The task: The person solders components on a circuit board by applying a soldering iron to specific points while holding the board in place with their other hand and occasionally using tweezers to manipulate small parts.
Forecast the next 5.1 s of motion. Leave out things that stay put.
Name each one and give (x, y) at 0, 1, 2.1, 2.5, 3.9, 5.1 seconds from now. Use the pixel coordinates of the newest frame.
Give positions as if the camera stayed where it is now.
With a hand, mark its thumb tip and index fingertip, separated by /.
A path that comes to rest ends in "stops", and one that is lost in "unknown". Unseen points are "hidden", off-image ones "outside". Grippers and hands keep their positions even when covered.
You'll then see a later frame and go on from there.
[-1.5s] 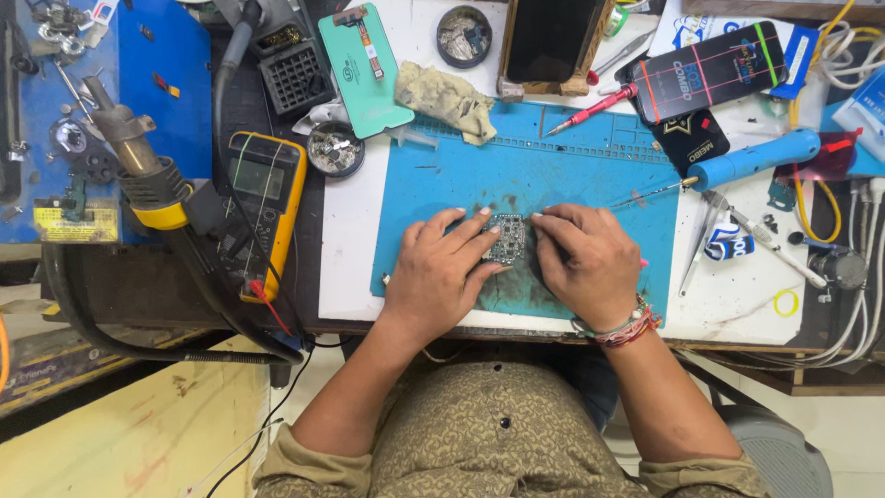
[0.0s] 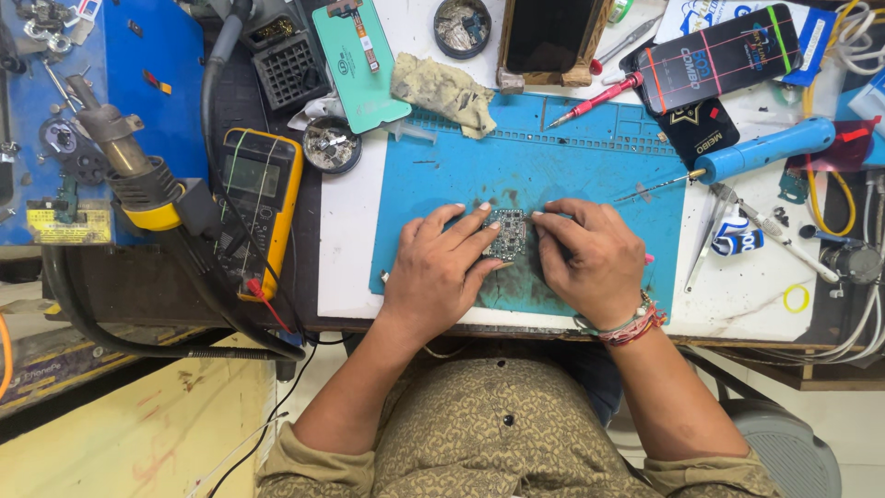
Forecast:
pink utility knife: (597, 238) (603, 200) (603, 200) (603, 200) hidden (625, 196)
left hand: (498, 264)/(495, 227) (501, 267)/(497, 230) (502, 271)/(498, 233) (503, 270)/(496, 233) (501, 270)/(497, 230) (543, 277)/(499, 205)
right hand: (544, 232)/(538, 215) (577, 179)/(602, 150) (561, 46)/outside (545, 52)/(586, 4) (519, 123)/(540, 77) (584, 204)/(569, 188)

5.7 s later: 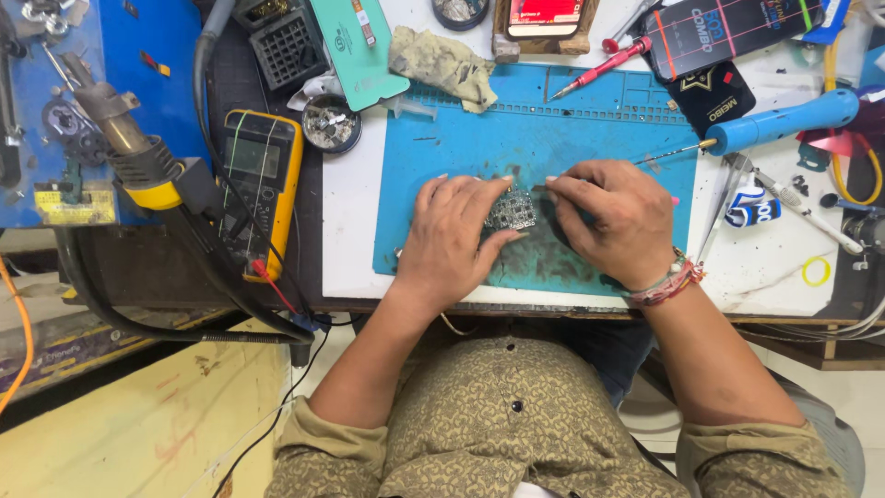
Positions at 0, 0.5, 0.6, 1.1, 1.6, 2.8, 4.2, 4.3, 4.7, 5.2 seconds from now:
pink utility knife: (608, 194) (607, 200) (605, 200) (604, 199) (606, 200) (612, 169) stops
dark gray corded soldering iron: (219, 17) (219, 17) (219, 17) (219, 17) (219, 17) hidden (641, 223) (634, 226) (601, 253) (571, 269)
left hand: (517, 233)/(505, 178) (510, 231)/(512, 197) (510, 230)/(512, 196) (510, 230)/(511, 196) (510, 231)/(511, 197) (192, 34)/(207, 20) (530, 237)/(481, 182) (540, 233)/(487, 173) (507, 236)/(494, 179) (499, 244)/(487, 195)
right hand: (558, 196)/(554, 183) (555, 199)/(555, 192) (555, 199)/(555, 192) (554, 198)/(552, 191) (555, 199)/(555, 195) (564, 193)/(566, 179) (641, 232)/(654, 223) (640, 236)/(649, 220) (597, 254)/(608, 240) (564, 269)/(576, 260)

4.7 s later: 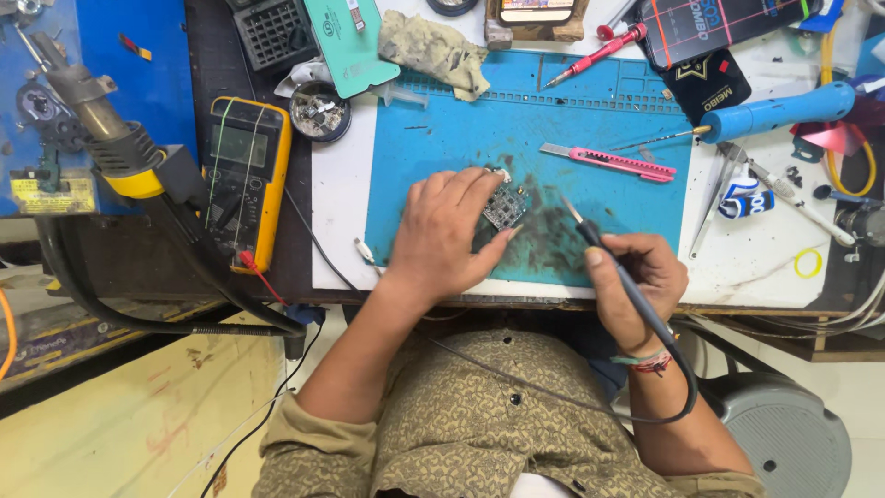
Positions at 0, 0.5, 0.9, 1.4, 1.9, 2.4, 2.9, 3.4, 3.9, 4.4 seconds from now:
dark gray corded soldering iron: (603, 253) (573, 270) (570, 274) (568, 276) (569, 275) (569, 274) (569, 274) (568, 275) stops
left hand: (507, 233)/(495, 175) (499, 241)/(488, 191) (497, 241)/(492, 202) stops
right hand: (597, 252)/(609, 239) (564, 268)/(577, 259) (556, 270)/(570, 261) stops

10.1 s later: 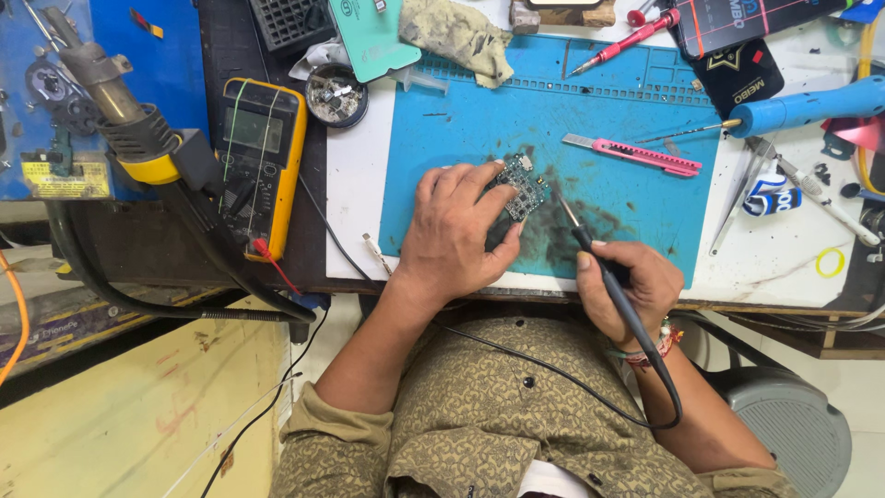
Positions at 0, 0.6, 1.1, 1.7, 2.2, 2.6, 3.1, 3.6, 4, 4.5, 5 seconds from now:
dark gray corded soldering iron: (599, 264) (614, 272) (623, 269) (599, 265) (586, 261) stops
right hand: (585, 254)/(598, 246) (600, 257)/(609, 252) (612, 246)/(617, 245) (589, 254)/(597, 241) (573, 254)/(581, 243) stops

